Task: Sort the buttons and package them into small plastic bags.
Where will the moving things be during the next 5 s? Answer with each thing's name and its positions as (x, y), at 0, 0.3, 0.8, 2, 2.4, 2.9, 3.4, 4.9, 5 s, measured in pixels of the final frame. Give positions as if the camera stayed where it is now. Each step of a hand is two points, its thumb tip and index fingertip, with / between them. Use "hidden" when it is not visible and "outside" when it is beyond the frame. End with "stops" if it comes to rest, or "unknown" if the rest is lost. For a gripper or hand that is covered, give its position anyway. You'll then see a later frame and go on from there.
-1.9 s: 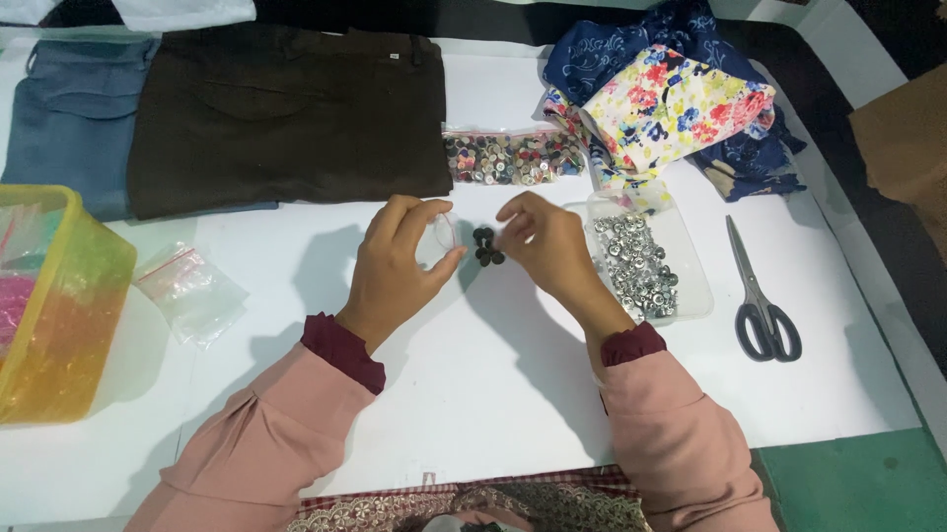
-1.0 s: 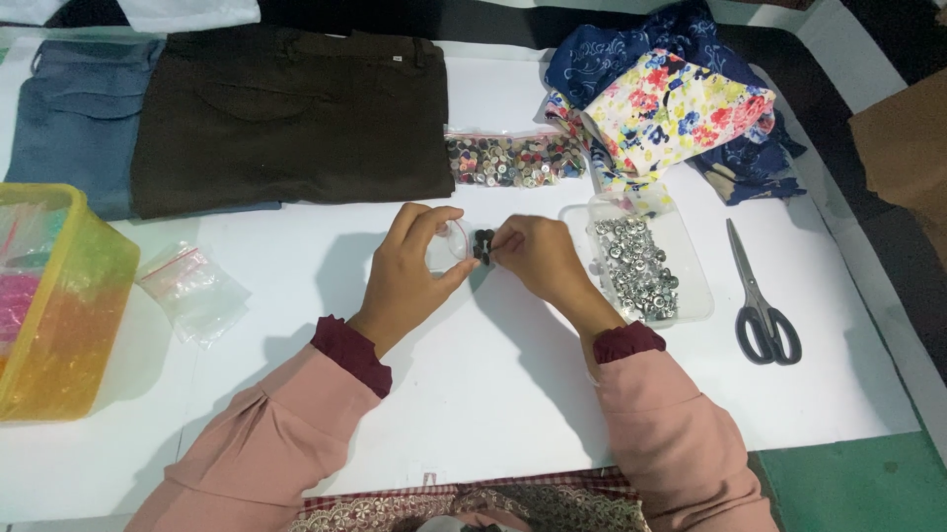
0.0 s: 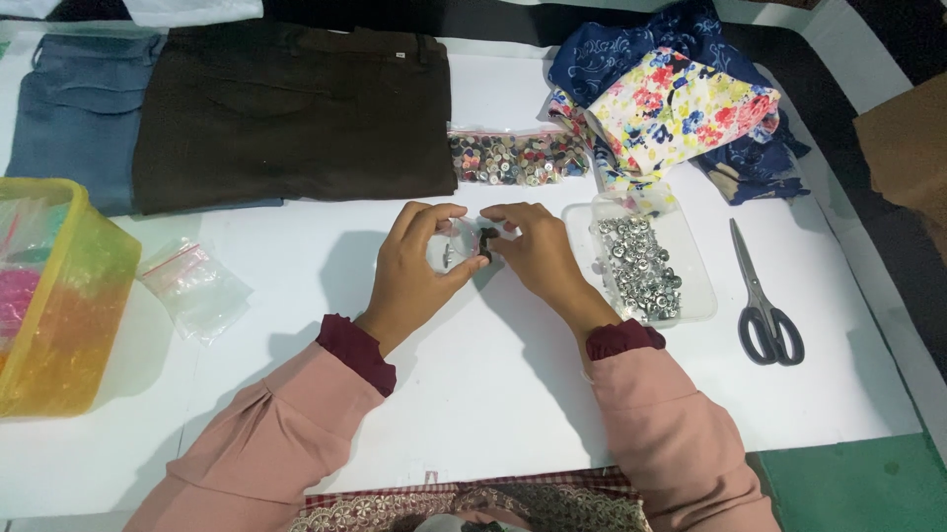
right hand: (496, 240)/(487, 213) (500, 244)/(488, 213) (489, 225)/(493, 191) (482, 245)/(481, 236) (488, 215)/(487, 201) (477, 223)/(475, 207) (495, 270)/(489, 254) (461, 249)/(466, 244) (465, 243)/(470, 240)

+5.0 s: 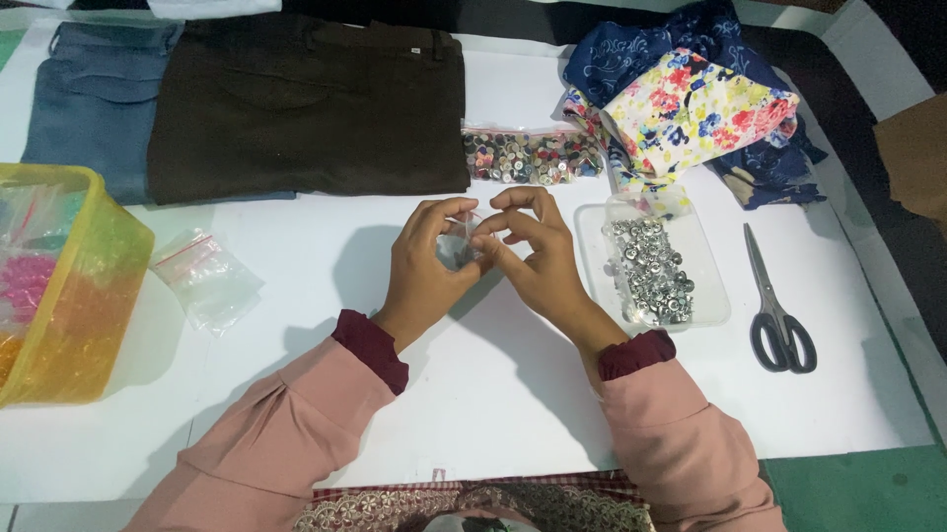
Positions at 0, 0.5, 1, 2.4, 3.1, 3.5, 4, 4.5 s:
small clear zip bag: (459, 244) (453, 246) (394, 289) outside outside hidden hidden hidden
left hand: (488, 254)/(472, 209) (474, 260)/(466, 205) (417, 276)/(408, 242) outside (330, 257)/(348, 250) (596, 285)/(603, 287) (615, 271)/(614, 279) (624, 266)/(630, 264)
right hand: (475, 239)/(479, 236) (471, 246)/(471, 238) (411, 258)/(408, 230) (69, 315)/(48, 322) (394, 258)/(365, 251) (680, 255)/(670, 238) (640, 279)/(634, 265) (640, 273)/(640, 261)

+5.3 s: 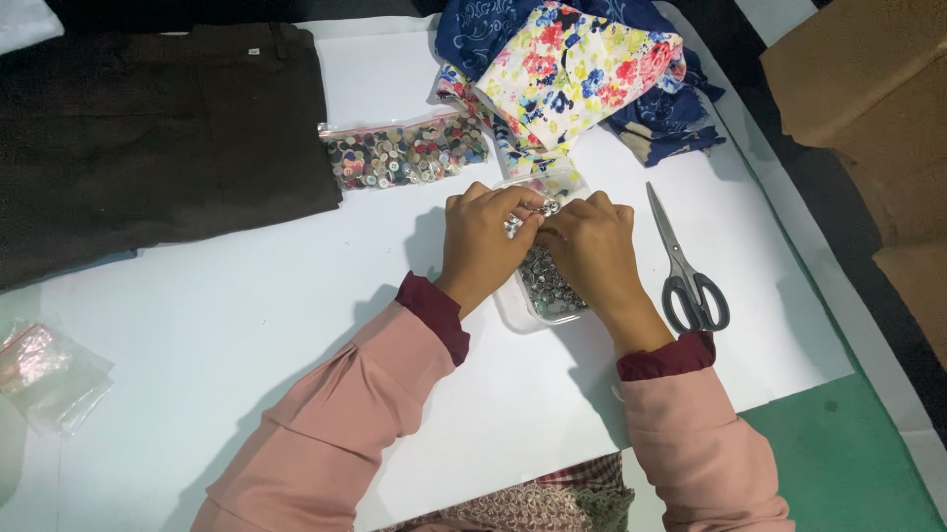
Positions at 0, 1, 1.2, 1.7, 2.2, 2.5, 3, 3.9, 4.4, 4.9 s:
silver metal button: (539, 210) (468, 245) (443, 247) (387, 245) (378, 242) (380, 243) (367, 237) stops
left hand: (534, 222)/(539, 208) (466, 246)/(469, 237) (442, 249)/(446, 241) (393, 243)/(394, 235) (377, 246)/(385, 239) (375, 245)/(385, 241) (366, 246)/(382, 231) (528, 214)/(535, 214) (534, 204)/(536, 208) (539, 202)/(538, 207)
right hand: (546, 235)/(543, 229) (553, 228)/(547, 224) (559, 216)/(551, 195) (485, 196)/(479, 178) (400, 240)/(389, 232) (408, 246)/(400, 233) (420, 233)/(404, 222) (569, 215)/(559, 207) (561, 217)/(559, 210) (563, 197)/(564, 193)

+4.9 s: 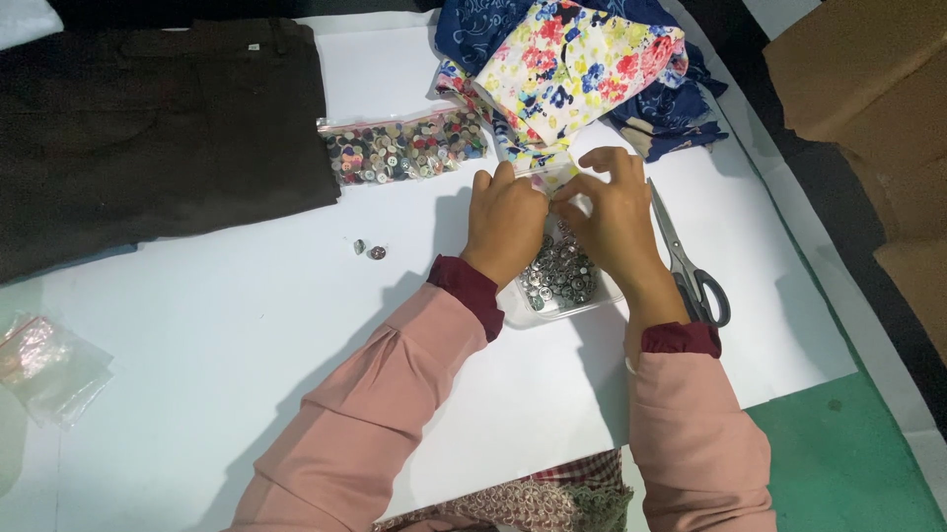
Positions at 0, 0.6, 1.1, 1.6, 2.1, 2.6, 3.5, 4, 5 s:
silver metal button: hidden hidden (482, 191) (362, 255) (359, 257) stops
left hand: (537, 210)/(536, 216) (536, 233)/(540, 232) (472, 198)/(483, 193) (356, 258)/(355, 243) (353, 262)/(354, 240) (350, 256)/(348, 236) (532, 206)/(537, 209) (530, 204)/(533, 207) (510, 190)/(514, 172)
right hand: (562, 205)/(563, 202) (566, 182)/(563, 171) (539, 181)/(531, 168) (401, 263)/(398, 262) (399, 254)/(388, 247) (411, 254)/(396, 241) (564, 200)/(555, 188) (571, 198)/(561, 188) (546, 209)/(538, 197)

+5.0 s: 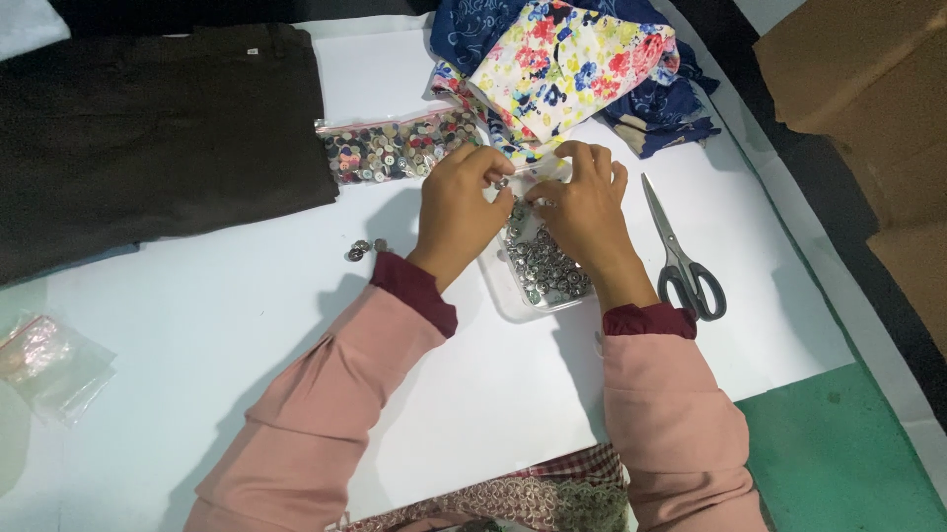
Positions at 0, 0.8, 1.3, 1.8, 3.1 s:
silver metal button: (502, 183) (361, 275) (353, 267) (356, 280) (356, 280)
silver metal button: (539, 202) (439, 235) (391, 261) hidden (376, 273)
left hand: (505, 192)/(509, 174) (363, 279)/(361, 270) (353, 274)/(357, 262) (372, 264)/(383, 242) (514, 207)/(515, 217)
right hand: (541, 210)/(534, 199) (445, 231)/(435, 234) (396, 268)/(386, 260) (432, 237)/(414, 224) (554, 194)/(558, 189)

